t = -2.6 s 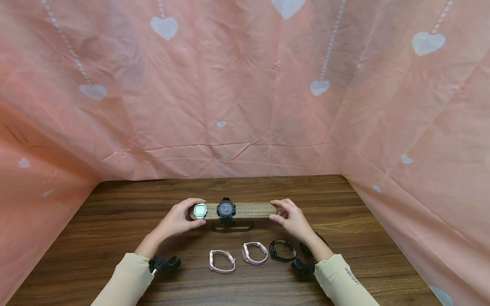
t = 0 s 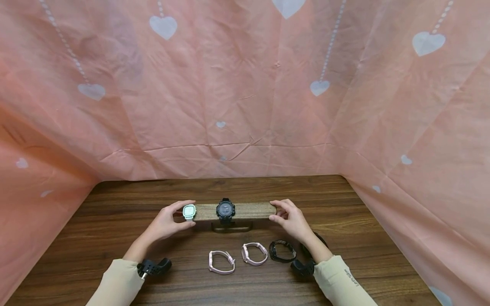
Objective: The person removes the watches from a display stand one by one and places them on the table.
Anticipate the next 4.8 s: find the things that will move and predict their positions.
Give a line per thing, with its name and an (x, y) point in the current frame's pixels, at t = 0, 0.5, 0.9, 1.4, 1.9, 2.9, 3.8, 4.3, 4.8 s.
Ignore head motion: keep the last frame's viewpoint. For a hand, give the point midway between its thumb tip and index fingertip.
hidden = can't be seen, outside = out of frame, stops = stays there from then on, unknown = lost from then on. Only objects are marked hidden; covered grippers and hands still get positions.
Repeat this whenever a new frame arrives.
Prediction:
mint green digital watch: (189, 212) (185, 214) (184, 217) (182, 220) (180, 224) (181, 237) (188, 256) (189, 257) (185, 259)
left hand: (200, 213) (195, 215) (194, 218) (192, 221) (190, 224) (191, 238) (199, 256) (199, 258) (193, 259)

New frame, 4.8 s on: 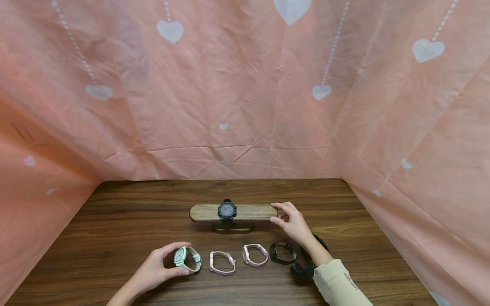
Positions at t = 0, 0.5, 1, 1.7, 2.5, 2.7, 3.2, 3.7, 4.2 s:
left hand: (194, 258) (189, 258) (189, 261) (190, 265) (189, 261) (190, 258) (196, 247) (199, 234) (204, 223)

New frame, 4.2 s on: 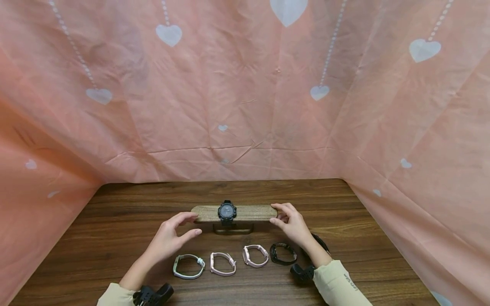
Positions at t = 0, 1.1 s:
left hand: (204, 224) (221, 214)

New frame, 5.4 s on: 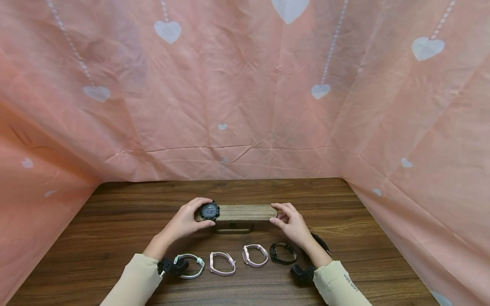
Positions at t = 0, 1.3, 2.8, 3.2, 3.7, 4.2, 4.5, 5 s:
large black round-faced watch: (210, 212) (201, 212) (187, 216) (182, 219) (176, 222) (168, 230) (164, 237) (160, 249)
left hand: (218, 213) (209, 214) (196, 218) (191, 220) (184, 224) (177, 231) (173, 238) (169, 248)

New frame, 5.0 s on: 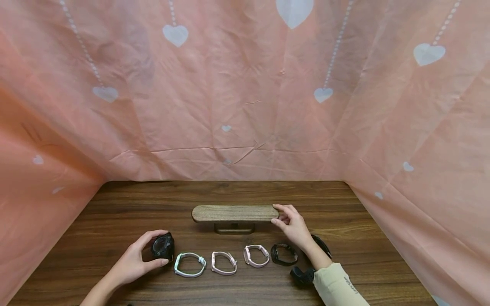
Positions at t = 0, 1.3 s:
large black round-faced watch: (163, 247) (158, 261)
left hand: (172, 246) (162, 261)

